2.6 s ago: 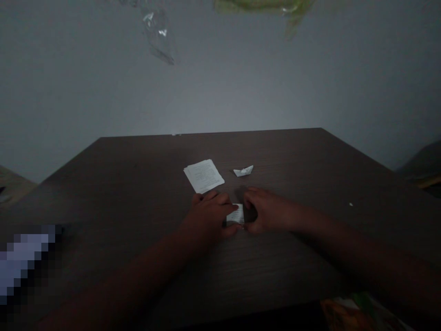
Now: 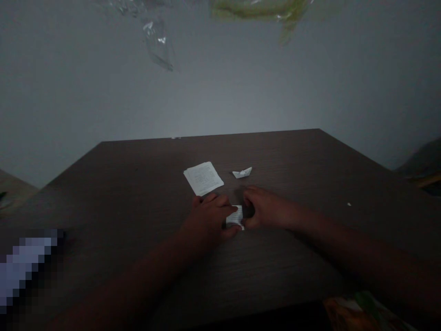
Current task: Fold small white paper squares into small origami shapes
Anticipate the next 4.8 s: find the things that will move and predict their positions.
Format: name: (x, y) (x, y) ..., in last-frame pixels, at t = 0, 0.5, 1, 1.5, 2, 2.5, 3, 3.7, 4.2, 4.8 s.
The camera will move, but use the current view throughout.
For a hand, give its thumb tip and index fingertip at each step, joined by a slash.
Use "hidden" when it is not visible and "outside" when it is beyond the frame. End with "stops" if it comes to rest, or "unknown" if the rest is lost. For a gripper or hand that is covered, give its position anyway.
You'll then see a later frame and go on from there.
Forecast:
small white printed paper being folded: (234, 217) (235, 217) (234, 218) (235, 219) (233, 214) (235, 208) (236, 208) (233, 203) (230, 204) (228, 208)
left hand: (231, 226)/(236, 214) (231, 229)/(236, 212) (226, 229)/(234, 213) (227, 226)/(231, 220) (228, 216)/(230, 215) (225, 211)/(229, 217) (226, 210)/(229, 218) (222, 206)/(228, 215) (220, 204)/(227, 210) (215, 208)/(218, 216)
right hand: (244, 224)/(245, 210) (241, 202)/(246, 198) (233, 212)/(236, 210) (237, 232)/(234, 221) (238, 212)/(236, 216) (236, 205)/(233, 210) (237, 207)/(235, 213) (243, 198)/(244, 202) (237, 201)/(234, 207) (237, 207)/(234, 214)

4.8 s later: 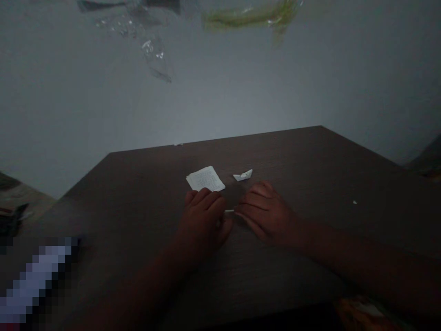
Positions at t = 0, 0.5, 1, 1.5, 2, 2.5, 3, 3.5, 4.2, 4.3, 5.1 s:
small white printed paper being folded: (230, 211) (233, 203) (233, 202) (235, 206) (238, 212) (235, 206) (239, 211) (235, 207) (232, 200) (232, 201) (239, 210)
left hand: (218, 212)/(221, 220) (221, 206)/(227, 206) (221, 204)/(221, 208) (224, 209)/(230, 214) (231, 211)/(238, 219) (225, 208)/(233, 215) (232, 212)/(241, 219) (224, 206)/(232, 211) (229, 209)/(235, 205) (230, 210)/(235, 205) (231, 209)/(239, 214)
right hand: (238, 210)/(236, 217) (239, 200)/(235, 206) (237, 202)/(240, 209) (240, 206)/(235, 205) (243, 208)/(244, 218) (246, 203)/(242, 205) (245, 208)/(246, 213) (245, 207)/(246, 209) (240, 211)/(236, 214) (241, 211)/(234, 215) (243, 205)/(244, 212)

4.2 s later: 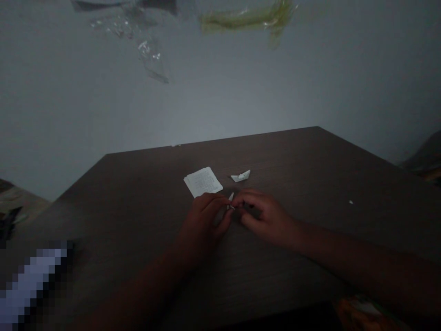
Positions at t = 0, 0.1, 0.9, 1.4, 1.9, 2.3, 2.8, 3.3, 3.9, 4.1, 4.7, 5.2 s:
small white printed paper being folded: (230, 201) (229, 203) (236, 211) (237, 207) (231, 208) (233, 210) (231, 214) (233, 216) (233, 211) (233, 210) (233, 218) (233, 219)
left hand: (227, 210)/(233, 206) (228, 211)/(233, 206) (229, 211)/(237, 216) (227, 210)/(234, 213) (222, 205)/(228, 209) (223, 204)/(228, 209) (222, 206)/(227, 209) (222, 207)/(228, 210) (224, 208)/(226, 211) (225, 211)/(227, 214) (227, 213)/(228, 213) (227, 213)/(228, 209)
right hand: (238, 212)/(234, 215) (239, 212)/(232, 216) (241, 207)/(242, 213) (242, 208)/(238, 211) (248, 196)/(249, 198) (241, 210)/(235, 207) (237, 212)/(231, 211) (233, 217)/(233, 213) (239, 211)/(233, 209) (236, 209)/(232, 208) (234, 208)/(231, 207) (238, 205)/(233, 201)

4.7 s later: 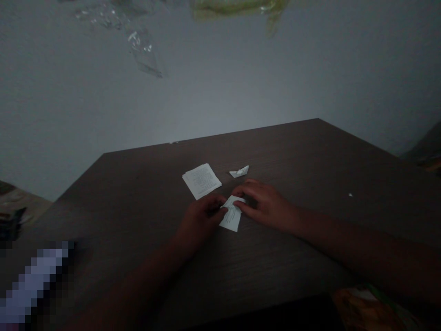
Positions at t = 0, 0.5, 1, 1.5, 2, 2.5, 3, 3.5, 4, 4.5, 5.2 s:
small white printed paper being folded: (232, 213) (233, 214) (241, 219) (230, 202) (228, 200) (226, 204) (227, 203) (229, 204) (231, 205) (232, 206) (228, 203)
left hand: (226, 209)/(228, 208) (227, 209)/(227, 205) (223, 220)/(233, 206) (222, 216)/(231, 209) (221, 221)/(230, 216) (212, 226)/(217, 227) (220, 223)/(223, 223) (222, 218)/(226, 216) (223, 221)/(231, 223) (224, 224)/(234, 224) (221, 216)/(230, 215)
right hand: (233, 203)/(230, 203) (238, 200)/(233, 197) (236, 204)/(228, 206) (237, 210)/(232, 214) (242, 216)/(236, 219) (245, 214)/(244, 219) (244, 207)/(247, 212) (241, 207)/(233, 205) (238, 207)/(237, 213) (236, 205)/(236, 207) (239, 208)/(229, 213)

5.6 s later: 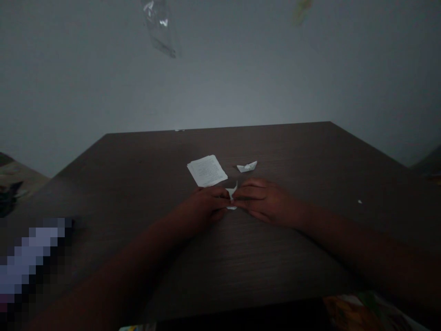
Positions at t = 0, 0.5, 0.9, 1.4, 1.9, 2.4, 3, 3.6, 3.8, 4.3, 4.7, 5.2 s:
right hand: (241, 205)/(228, 210) (238, 203)/(235, 206) (242, 206)/(235, 209) (238, 206)/(235, 207) (239, 198)/(239, 203) (240, 199)/(238, 203) (240, 202)/(236, 205) stops

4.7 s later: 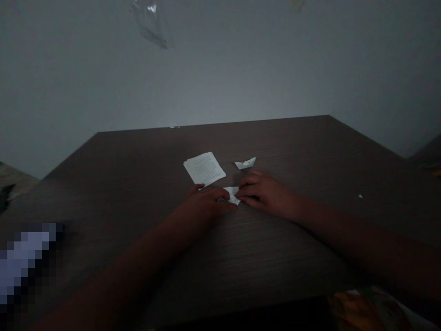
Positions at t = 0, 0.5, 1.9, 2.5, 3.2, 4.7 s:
right hand: (238, 199)/(234, 201) (237, 199)/(234, 203) (238, 199)/(233, 201) (237, 198)/(234, 201) (239, 200)/(235, 202) (243, 206)/(232, 204)

